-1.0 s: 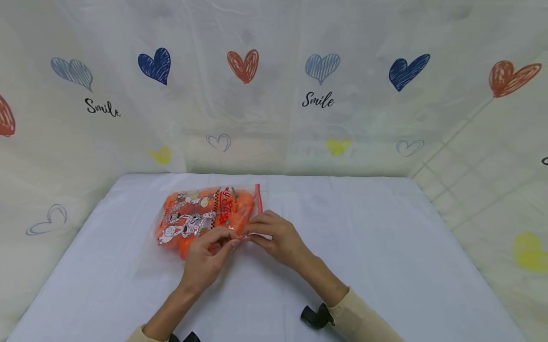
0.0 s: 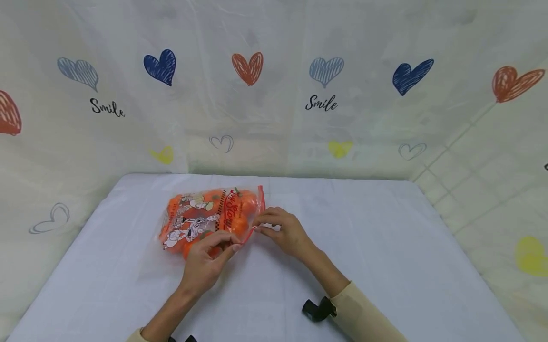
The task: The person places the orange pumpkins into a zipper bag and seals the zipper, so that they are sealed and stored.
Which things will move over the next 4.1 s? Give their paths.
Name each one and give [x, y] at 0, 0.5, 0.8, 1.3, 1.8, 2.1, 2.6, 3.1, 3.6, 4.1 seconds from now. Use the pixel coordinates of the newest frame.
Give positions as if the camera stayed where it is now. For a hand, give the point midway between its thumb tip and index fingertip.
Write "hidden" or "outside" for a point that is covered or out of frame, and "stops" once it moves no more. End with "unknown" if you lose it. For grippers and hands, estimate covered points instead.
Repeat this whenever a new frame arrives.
left hand: [246, 245] [248, 247] [250, 245] [256, 242] [257, 244] [258, 244] [261, 249] stops
right hand: [262, 230] [264, 228] [265, 227] [263, 228] [263, 229] [265, 229] [269, 223] [272, 220] [272, 217] [272, 214]

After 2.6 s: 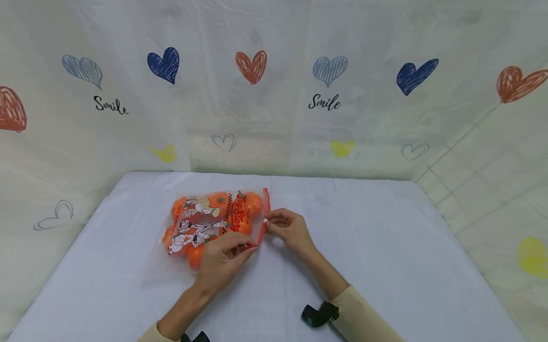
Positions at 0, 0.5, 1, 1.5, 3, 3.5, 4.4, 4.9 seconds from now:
right hand: [272, 222] [274, 219] [275, 216] [274, 213] [274, 204] [274, 202] [273, 196] [271, 195]

